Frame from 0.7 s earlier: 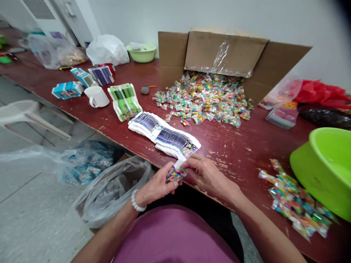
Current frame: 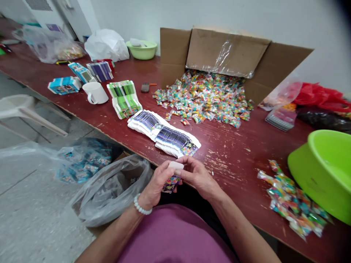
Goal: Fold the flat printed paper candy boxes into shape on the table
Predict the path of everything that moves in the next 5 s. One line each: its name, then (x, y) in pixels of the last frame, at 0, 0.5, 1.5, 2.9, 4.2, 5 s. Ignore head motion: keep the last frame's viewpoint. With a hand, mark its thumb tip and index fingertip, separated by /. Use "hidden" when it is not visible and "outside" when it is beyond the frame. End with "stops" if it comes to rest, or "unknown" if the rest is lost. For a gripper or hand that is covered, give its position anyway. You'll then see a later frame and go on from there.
purple printed candy box: (172, 180) (170, 184) (142, 162) hidden hidden hidden
purple printed candy box: (189, 149) (189, 149) (187, 150) (187, 155) (184, 165) (181, 176)
left hand: (176, 167)/(180, 168) (173, 162)/(182, 166) (140, 159)/(142, 155) (191, 174)/(186, 177) (186, 170)/(174, 149) (184, 165)/(185, 159)
right hand: (175, 172)/(177, 166) (174, 173)/(176, 172) (186, 154)/(189, 146) (200, 155)/(199, 158) (193, 160)/(195, 149) (192, 162)/(190, 164)

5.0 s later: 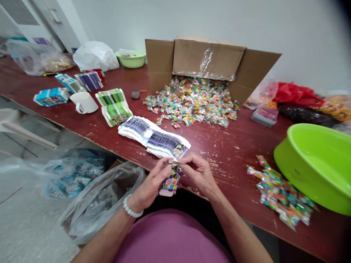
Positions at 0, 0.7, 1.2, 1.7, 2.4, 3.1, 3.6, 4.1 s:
purple printed candy box: (172, 179) (167, 180) (167, 185) (152, 173) (167, 183) (170, 183) (166, 184) (165, 187)
clear packet of colorful candy: (175, 125) (175, 125) (173, 125) (173, 139) (172, 174) hidden hidden hidden
left hand: (172, 168)/(174, 162) (165, 161)/(178, 167) (167, 175)/(171, 174) (150, 168)/(150, 159) (176, 189)/(178, 177) (178, 188)/(179, 173) (170, 167)/(175, 167) (165, 165)/(173, 163)
right hand: (180, 164)/(178, 166) (173, 166)/(172, 169) (176, 128)/(175, 131) unknown

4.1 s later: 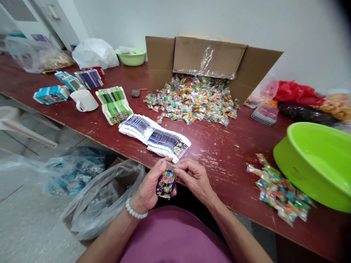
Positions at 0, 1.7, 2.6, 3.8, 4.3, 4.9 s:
purple printed candy box: (166, 183) (120, 177) hidden hidden hidden hidden
purple printed candy box: (179, 149) (179, 150) (171, 184) (177, 169) (177, 185) (176, 186)
left hand: (166, 162)/(173, 160) (117, 164)/(117, 159) (173, 178)/(188, 183) (176, 170)/(168, 152) (177, 171)/(176, 167) (174, 163)/(187, 170)
right hand: (175, 170)/(175, 172) (179, 149)/(187, 138) (180, 160)/(180, 158) (181, 163)/(185, 154) (181, 165)/(182, 169) (183, 168)/(181, 170)

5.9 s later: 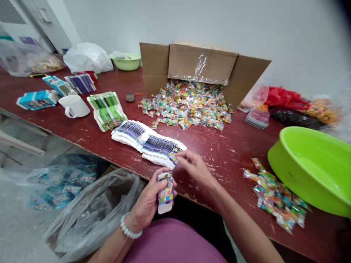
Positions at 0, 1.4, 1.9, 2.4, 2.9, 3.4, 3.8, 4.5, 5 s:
purple printed candy box: (166, 190) (172, 193) (169, 194) (166, 198) (163, 194) (162, 197) (160, 198) hidden hidden
purple printed candy box: (175, 155) (175, 155) (175, 155) (175, 155) (175, 155) (175, 155) (175, 155) (176, 155) (168, 184)
left hand: (168, 179)/(170, 171) (176, 195)/(181, 183) (174, 195)/(180, 179) (170, 184)/(178, 184) (168, 178)/(173, 178) (166, 173)/(176, 173) (164, 174)/(174, 178) (114, 180)/(111, 173) (162, 184)/(170, 175)
right hand: (179, 155)/(176, 155) (182, 174)/(175, 166) (184, 175)/(182, 174) (173, 181)/(174, 185) (169, 182)/(170, 179) (169, 185)/(167, 185) (166, 188)/(164, 188) (176, 156)/(183, 149) (179, 165)/(181, 163)

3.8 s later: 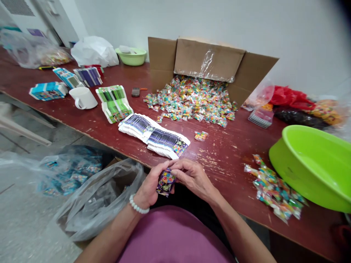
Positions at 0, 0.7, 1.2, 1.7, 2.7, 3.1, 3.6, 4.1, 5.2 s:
purple printed candy box: (180, 148) (179, 148) (173, 169) (170, 177) (174, 187) (172, 182) (172, 184) (171, 185) (160, 176)
left hand: (169, 162)/(178, 166) (122, 167)/(118, 161) (168, 169)/(175, 163) (183, 180)/(183, 182) (176, 180)/(175, 172) (174, 172)/(175, 168) (171, 166)/(183, 175) (170, 168)/(181, 171) (158, 171)/(152, 166)
right hand: (171, 173)/(169, 174) (179, 148)/(186, 143) (184, 153)/(185, 152) (177, 170)/(174, 164) (180, 170)/(181, 168) (180, 167)/(180, 169) (177, 167)/(177, 169) (176, 166)/(175, 171) (208, 138)/(210, 136)

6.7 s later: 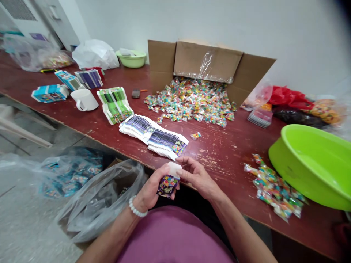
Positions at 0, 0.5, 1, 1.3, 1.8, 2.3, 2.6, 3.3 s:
purple printed candy box: (168, 184) (167, 185) (168, 186) (164, 186) (124, 175) hidden hidden hidden
purple printed candy box: (179, 147) (179, 147) (179, 147) (179, 147) (180, 147) (178, 149) (175, 166) (174, 165)
left hand: (170, 165)/(179, 174) (167, 163)/(176, 169) (166, 162)/(181, 171) (168, 165)/(174, 170) (124, 162)/(124, 158) (148, 161)/(148, 154) (165, 163)/(173, 164) (180, 173)/(180, 167)
right hand: (176, 171)/(176, 162) (175, 170)/(174, 175) (172, 171)/(172, 173) (169, 179)/(166, 176) (181, 147)/(186, 138) (184, 142)/(191, 143) (185, 151)/(188, 151) (178, 163)/(179, 164)

